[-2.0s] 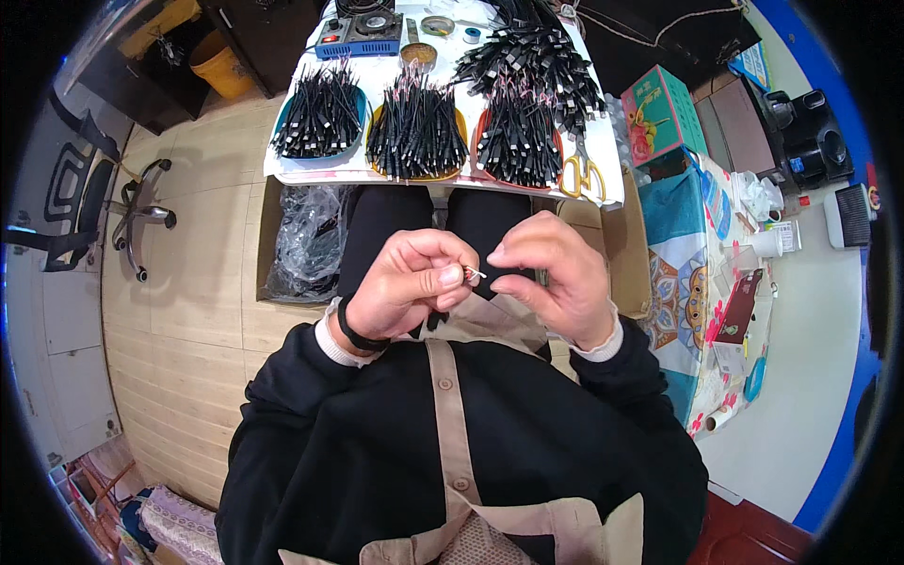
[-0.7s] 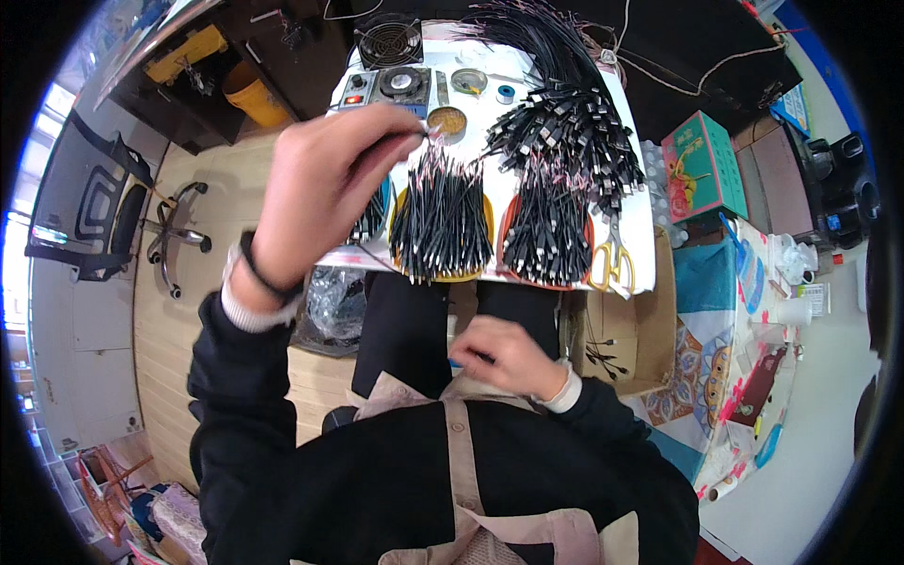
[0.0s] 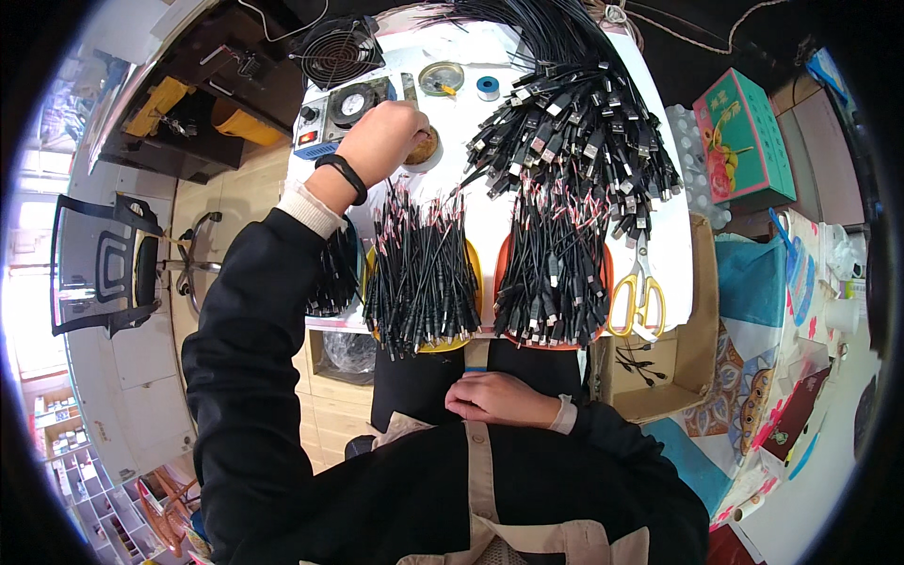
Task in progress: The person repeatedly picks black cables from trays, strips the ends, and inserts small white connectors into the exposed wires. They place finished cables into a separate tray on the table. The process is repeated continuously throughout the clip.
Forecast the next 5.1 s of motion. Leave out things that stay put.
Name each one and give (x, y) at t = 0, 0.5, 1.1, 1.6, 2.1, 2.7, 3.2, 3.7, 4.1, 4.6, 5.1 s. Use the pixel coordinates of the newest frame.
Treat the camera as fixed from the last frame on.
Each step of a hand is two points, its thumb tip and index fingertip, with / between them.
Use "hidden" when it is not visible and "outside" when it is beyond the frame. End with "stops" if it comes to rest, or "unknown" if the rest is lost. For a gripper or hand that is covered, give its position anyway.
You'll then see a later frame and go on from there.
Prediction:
black multi-head cable bundle: (387, 191) (381, 172) (334, 116) (337, 114) (310, 313) (665, 492) (661, 332) (631, 333) (636, 357) hidden hidden
black multi-head cable bundle: hidden hidden hidden hidden hidden hidden hidden hidden hidden (324, 223) (292, 274)
left hand: (418, 136)/(420, 132) (396, 126)/(396, 119) (334, 111)/(333, 108) (335, 105)/(337, 101) (302, 141)/(299, 129) (469, 492)/(485, 426) (300, 303)/(301, 286) (332, 205)/(315, 208) (332, 202)/(320, 205) (317, 198)/(311, 206) (279, 234)/(283, 230)
right hand: (452, 410)/(455, 403) (453, 407)/(455, 401) (453, 404)/(456, 399) (453, 406)/(454, 399) (454, 408)/(456, 402) (653, 513)/(635, 487) (666, 291)/(655, 296) (636, 312)/(635, 314) (660, 341)/(657, 341) (590, 331)/(584, 315) (414, 221)/(446, 219)

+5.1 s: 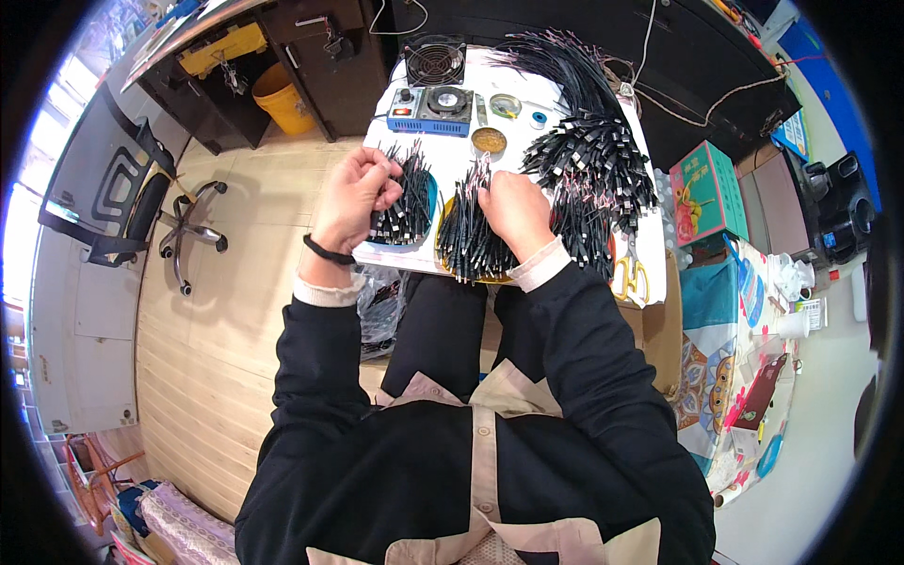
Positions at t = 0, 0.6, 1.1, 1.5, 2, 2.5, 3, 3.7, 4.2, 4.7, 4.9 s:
black multi-head cable bundle: (381, 198) (435, 236) (506, 298) (526, 309) (526, 319) (524, 316) (535, 291) (523, 274) (516, 269) (535, 288) (534, 299)
left hand: (387, 160)/(388, 160) (434, 196)/(442, 197) (500, 282)/(513, 286) (517, 308)/(526, 309) (517, 321)/(524, 320) (515, 322)/(527, 310) (531, 296)/(542, 293) (518, 279)/(530, 278) (510, 263)/(522, 266) (533, 283)/(542, 275) (533, 297)/(542, 288)
right hand: (479, 192)/(500, 197) (488, 192)/(501, 199) (495, 308)/(510, 308) (551, 298)/(551, 284) (550, 297)/(541, 292) (544, 297)/(536, 291) (602, 247)/(601, 249) (568, 181)/(577, 187) (610, 149)/(614, 156) (548, 285)/(552, 284) (555, 295)/(558, 292)

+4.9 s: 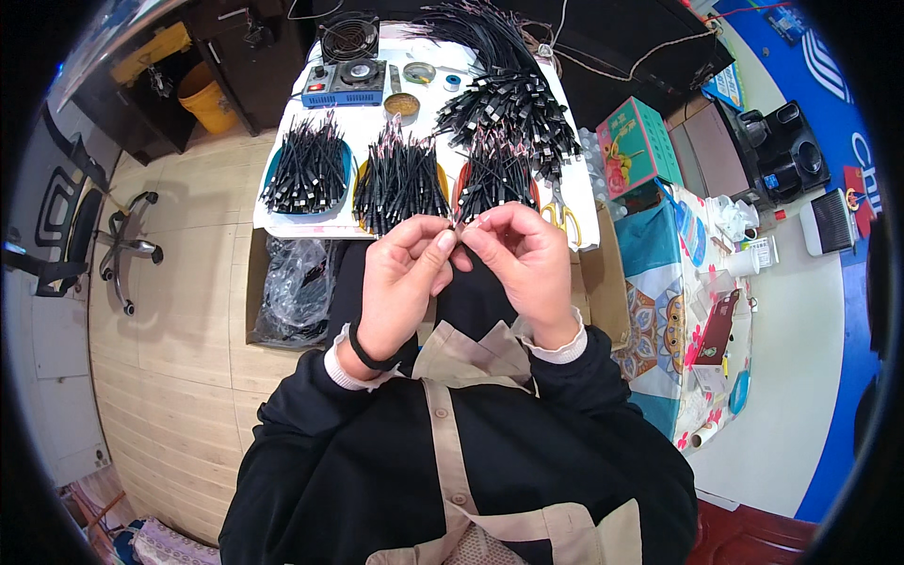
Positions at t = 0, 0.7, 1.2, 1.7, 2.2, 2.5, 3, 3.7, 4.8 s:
black multi-head cable bundle: (452, 240) (462, 272) (468, 262) (473, 260) (451, 231) (432, 220) (416, 234) (447, 265) (471, 274)
left hand: (450, 237)/(459, 229) (459, 259)/(475, 260) (463, 262)/(476, 256) (466, 265)/(478, 272) (445, 239)/(458, 248) (424, 225)/(437, 231) (411, 164)/(431, 178) (438, 258)/(457, 266) (466, 276)/(483, 275)
right hand: (472, 231)/(475, 229) (492, 247)/(484, 246) (491, 247)/(489, 247) (492, 215)/(481, 221) (535, 76)/(547, 83) (552, 39)/(559, 47) (416, 314)/(431, 307) (486, 239)/(482, 221) (500, 255)/(488, 252)

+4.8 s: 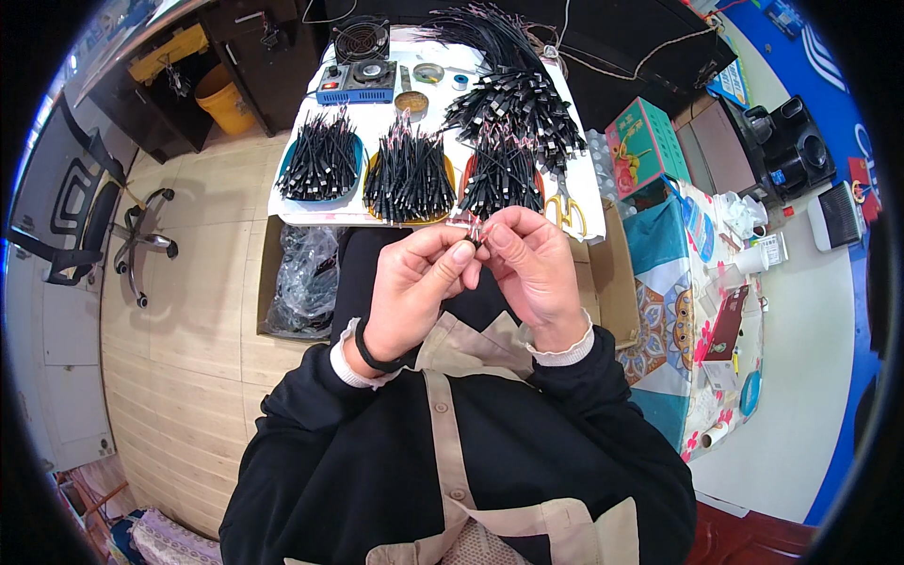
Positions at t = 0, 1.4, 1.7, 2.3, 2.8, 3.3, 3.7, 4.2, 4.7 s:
black multi-head cable bundle: (470, 247) (464, 270) (457, 283) (472, 294) (471, 285) (475, 282) (475, 290) (466, 310) (458, 305)
left hand: (466, 248)/(482, 249) (467, 270)/(476, 279) (451, 288)/(464, 297) (466, 297)/(475, 306) (461, 296)/(460, 284) (458, 300)/(470, 277) (466, 299)/(471, 290) (456, 308)/(467, 308) (445, 304)/(457, 303)
right hand: (499, 229)/(487, 227) (473, 256)/(490, 272) (571, 200)/(567, 236) (486, 294)/(489, 280) (496, 286)/(499, 265) (486, 280)/(486, 288) (480, 300)/(487, 283) (481, 313)/(486, 299) (475, 310)/(477, 288)

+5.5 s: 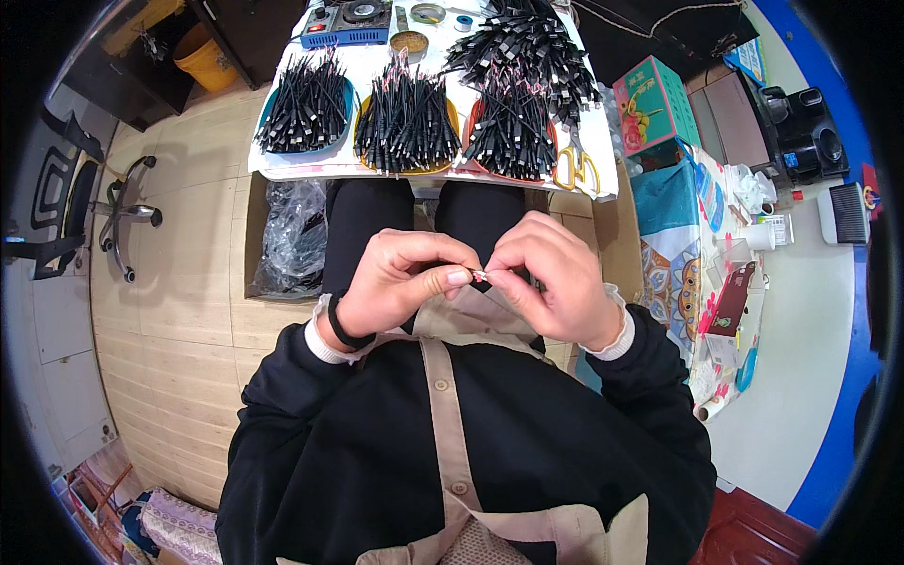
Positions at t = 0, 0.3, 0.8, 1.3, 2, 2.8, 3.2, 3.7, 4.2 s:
black multi-head cable bundle: (476, 277) (472, 272) (471, 290) (461, 262) (386, 56) (384, 65) (369, 22) (335, 21) (335, 21)
left hand: (466, 277)/(476, 269) (464, 274)/(476, 270) (455, 282)/(481, 281) (456, 262)/(471, 254) (411, 34)/(405, 33) (409, 42)/(403, 39) (376, 23)/(373, 19) (335, 14)/(336, 11) (337, 14)/(334, 14)
right hand: (491, 276)/(497, 263) (499, 270)/(490, 260) (480, 287)/(487, 275) (470, 262)/(476, 250) (414, 266)/(407, 266) (415, 270)/(409, 271) stops

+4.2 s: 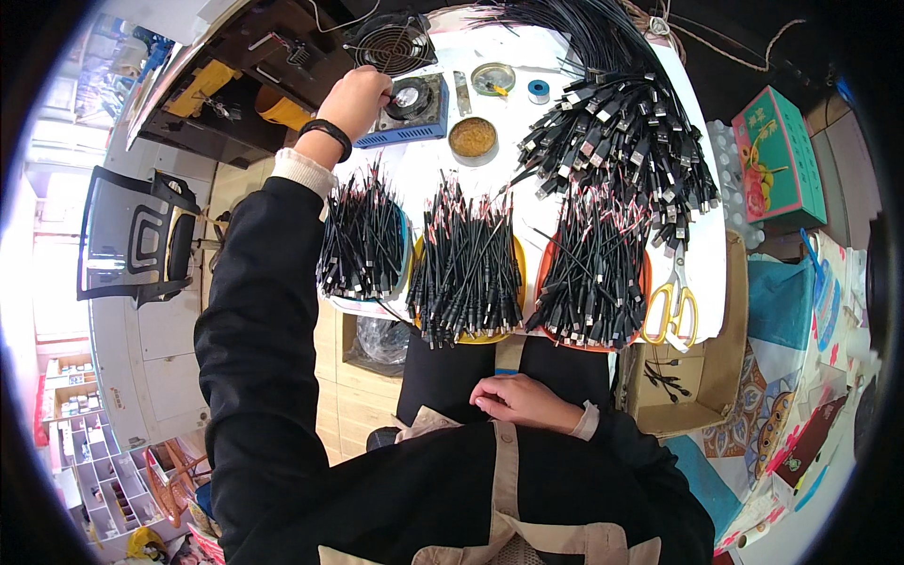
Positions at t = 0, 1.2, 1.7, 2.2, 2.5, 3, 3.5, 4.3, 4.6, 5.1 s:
black multi-head cable bundle: (384, 105) (397, 408) (806, 495) (654, 317) (667, 347) (661, 367) hidden hidden hidden hidden
short black cable: hidden hidden hidden hidden hidden (341, 235) (320, 262) (393, 334) (380, 335) (425, 413)
short black cable: hidden hidden hidden hidden hidden hidden hidden (454, 240) (422, 306) (443, 409)
left hand: (383, 96)/(381, 95) (375, 384)/(380, 358) (409, 367)/(426, 332) (331, 256)/(328, 254) (339, 211)/(329, 221) (344, 214)/(338, 223) (307, 237)/(316, 231) (374, 312)/(395, 309) (365, 322)/(382, 302) (420, 400)/(434, 388)
right hand: (478, 404)/(479, 400) (458, 425)/(453, 377) (799, 497)/(787, 481) (669, 286)/(666, 277) (681, 302)/(678, 294) (685, 340)/(683, 332) (595, 356)/(599, 359) (448, 230)/(465, 230) (418, 301)/(429, 295) (433, 408)/(446, 407)

